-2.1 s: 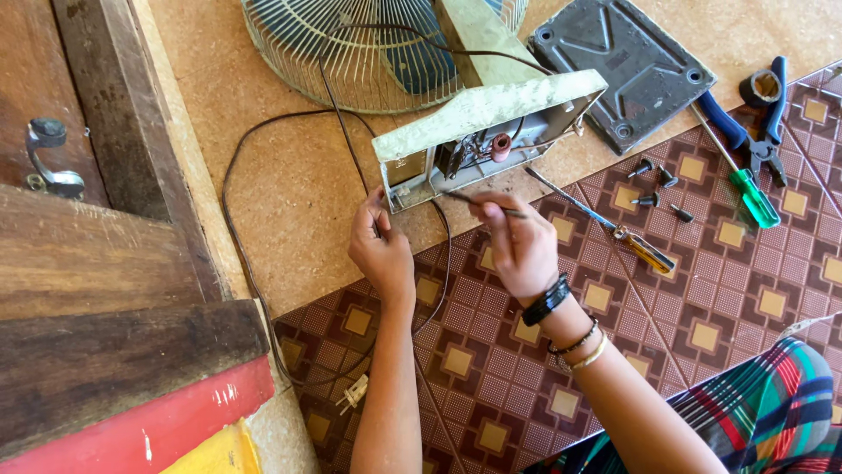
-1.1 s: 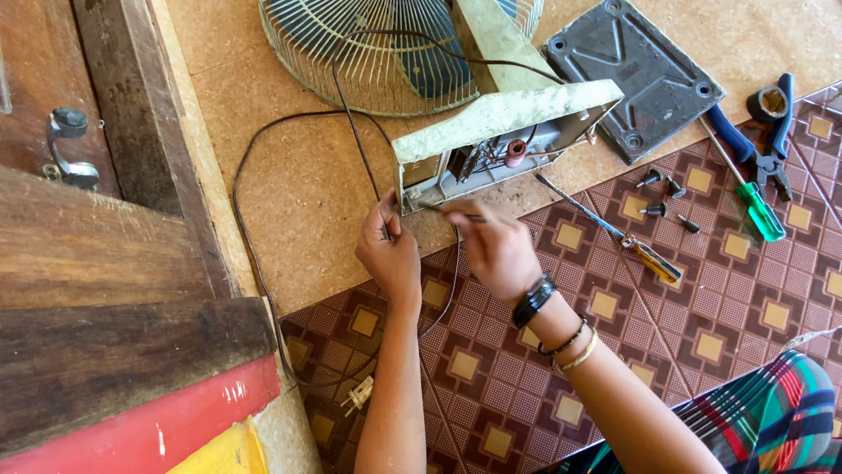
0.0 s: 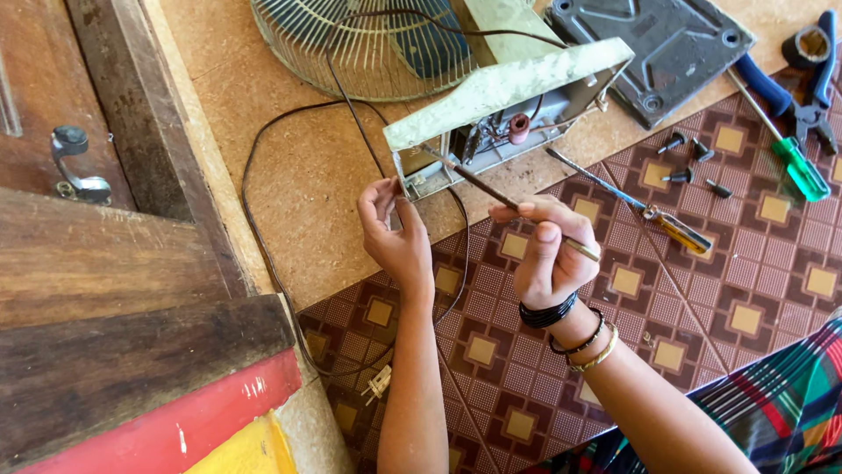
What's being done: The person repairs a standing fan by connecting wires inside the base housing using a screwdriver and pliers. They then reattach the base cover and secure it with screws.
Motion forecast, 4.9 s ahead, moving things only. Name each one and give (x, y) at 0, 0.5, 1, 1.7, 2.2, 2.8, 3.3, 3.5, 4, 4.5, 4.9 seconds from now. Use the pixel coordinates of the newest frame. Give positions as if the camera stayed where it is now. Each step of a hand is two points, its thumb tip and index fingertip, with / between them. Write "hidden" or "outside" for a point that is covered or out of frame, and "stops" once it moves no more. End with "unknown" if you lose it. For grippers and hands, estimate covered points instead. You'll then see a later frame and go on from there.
thin paintbrush: (507, 201) (480, 195) (489, 197) (499, 203) (508, 232) (573, 151) (564, 145) (564, 148) (595, 136) stops
electric fan with pale green base: (503, 72) (502, 85) (482, 103) (490, 120) (485, 124) (462, 133) (474, 115) (477, 112) (476, 111) (467, 123) (461, 126)
right hand: (548, 226)/(534, 209) (502, 207)/(485, 199) (504, 215)/(495, 197) (489, 198)/(499, 199) (497, 217)/(494, 215) (559, 144)/(551, 134) (543, 133)/(540, 129) (543, 135)/(536, 129) (568, 126)/(562, 125) (566, 134)/(557, 125) (580, 139)/(568, 134)

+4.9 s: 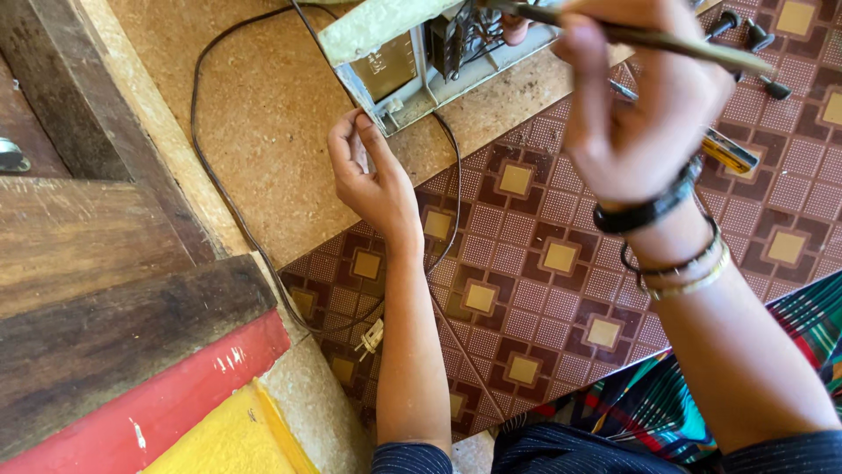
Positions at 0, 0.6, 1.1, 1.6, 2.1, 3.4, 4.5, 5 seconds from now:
thin paintbrush: (625, 34) (551, 70) (525, 109) (493, 117) (526, 113) (566, 84) (583, 90) (601, 97)
electric fan with pale green base: (441, 33) (454, 29) (474, 23) (474, 20) (483, 19) outside stops
left hand: (364, 123)/(366, 113) (367, 120)/(369, 112) (366, 119)/(367, 111) (369, 118)/(370, 110) (370, 118)/(371, 110) (486, 127)/(469, 99) (492, 123)/(473, 98) (499, 126)/(481, 106)
right hand: (600, 36)/(583, 30) (524, 70)/(513, 74) (499, 103)/(490, 104) (471, 113)/(465, 108) (513, 102)/(505, 98) (560, 76)/(555, 71) (613, 95)/(604, 85) (613, 93)/(611, 78)

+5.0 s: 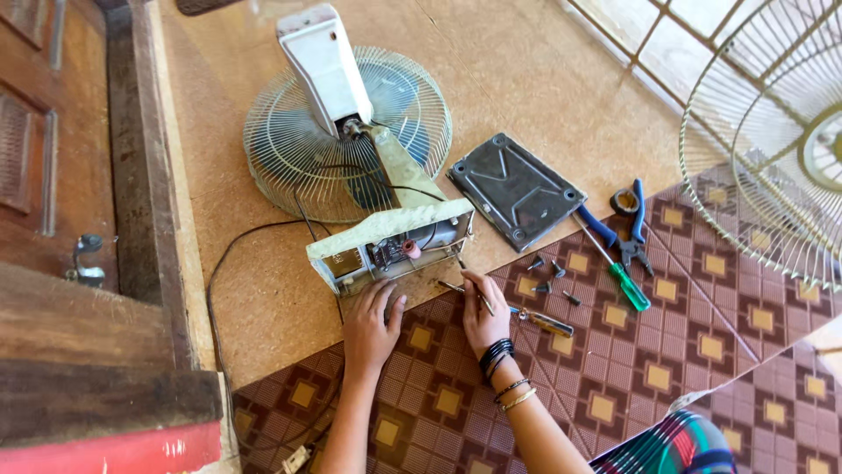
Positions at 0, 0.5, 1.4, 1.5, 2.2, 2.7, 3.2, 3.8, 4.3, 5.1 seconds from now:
thin paintbrush: (474, 283) (473, 286) (506, 278) (528, 261) (515, 262) (526, 279) stops
dark metal base cover: (516, 191) (516, 191) (516, 191) (516, 191) (516, 191) (510, 192) (543, 184) (556, 187) (449, 256) (443, 285)
left hand: (401, 296)/(391, 282) (406, 302)/(396, 289) (465, 295)/(463, 294) (465, 285)/(466, 284) (521, 262)/(511, 261) (522, 259)/(510, 258) (525, 266)/(513, 258) (464, 320)/(447, 306) (378, 312)/(360, 293) (404, 338)/(368, 285)
right hand: (470, 282)/(469, 273) (471, 290)/(470, 279) (537, 269)/(522, 278) (545, 252)/(531, 262) (540, 267)/(551, 254) (551, 209)/(562, 216) (583, 197)/(581, 191) (625, 204)/(625, 186) (512, 242)/(518, 235) (498, 261)/(491, 231)

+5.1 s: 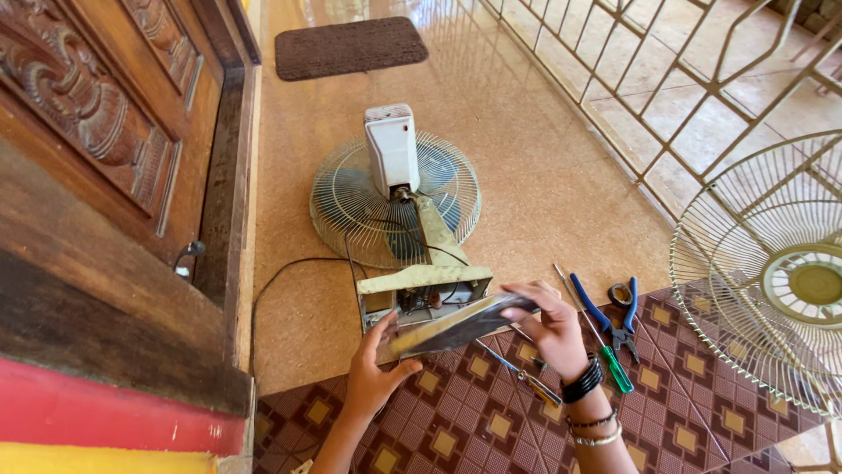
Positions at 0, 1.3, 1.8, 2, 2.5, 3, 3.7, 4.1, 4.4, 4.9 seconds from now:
dark metal base cover: (460, 325) (412, 327) (420, 316) (421, 315) (429, 319) (419, 312) (421, 306) (418, 309) (414, 309) (405, 307)
yellow-handled screwdriver: (520, 374) (520, 374) (520, 374) (520, 374) (532, 378) (574, 408) stops
left hand: (421, 363)/(398, 314) (384, 345)/(365, 331) (368, 332)/(363, 327) (369, 331)/(361, 327) (373, 335)/(362, 328) (369, 324)/(359, 322) (370, 324)/(360, 322) (366, 322)/(358, 322) (361, 323)/(358, 323) (350, 320)/(347, 319)
right hand: (508, 314)/(507, 289) (470, 339)/(469, 311) (468, 325)/(487, 289) (471, 331)/(492, 307) (476, 348)/(474, 339) (472, 338)/(489, 312) (479, 309)/(486, 285) (482, 311)/(491, 285) (473, 321)/(482, 296) (474, 330)/(477, 304)

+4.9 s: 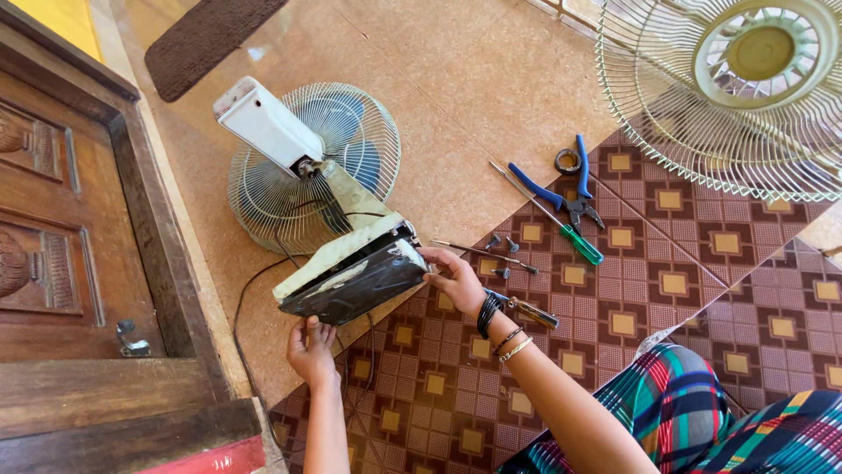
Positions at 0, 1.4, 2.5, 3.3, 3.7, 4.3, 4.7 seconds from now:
dark metal base cover: (355, 284) (390, 284) (448, 278) (441, 283) (429, 285) (419, 304) (419, 304)
electric fan with pale green base: (326, 188) (326, 188) (307, 187) (316, 188) (316, 188) (314, 188) (303, 184)
left hand: (313, 319)/(313, 317) (307, 311)/(297, 298) (236, 259)/(233, 248) (259, 279)/(267, 272) (261, 276)/(267, 270) (256, 285)/(266, 279) (313, 296)/(317, 288)
right hand: (425, 277)/(417, 252) (456, 294)/(458, 289) (497, 284)/(494, 281) (487, 279)/(486, 275) (467, 275)/(491, 263) (406, 245)/(408, 235) (381, 202)/(369, 183)

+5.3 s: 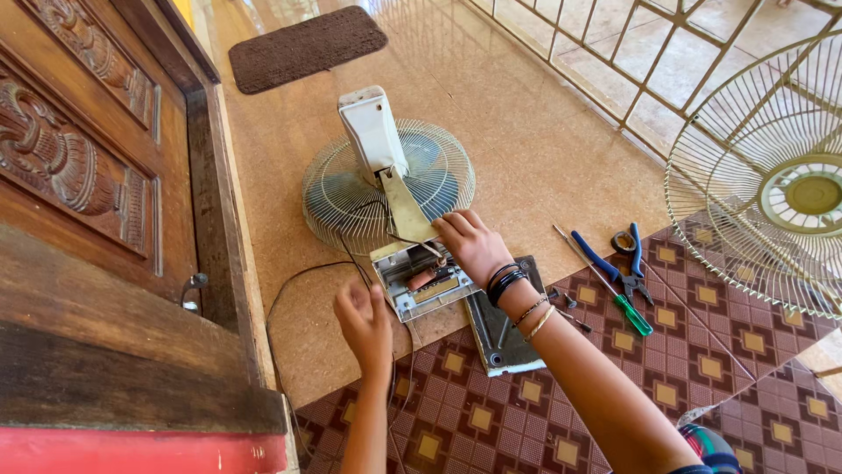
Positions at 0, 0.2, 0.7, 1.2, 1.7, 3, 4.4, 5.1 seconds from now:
dark metal base cover: (507, 327) (507, 327) (512, 316) (502, 318) (539, 277) (545, 279) (450, 311) (438, 277)
left hand: (377, 287)/(356, 277) (386, 259)/(374, 233) (381, 254)/(384, 244) (379, 246)/(384, 240) (376, 254)/(381, 250) (410, 254)/(406, 251) (417, 318)/(421, 292) (409, 279)/(404, 261)
right hand: (440, 240)/(435, 219) (439, 240)/(439, 217) (530, 294)/(543, 282) (526, 304)/(542, 290) (563, 266)/(559, 252) (597, 280)/(588, 260) (473, 280)/(464, 253) (444, 232)/(449, 231)

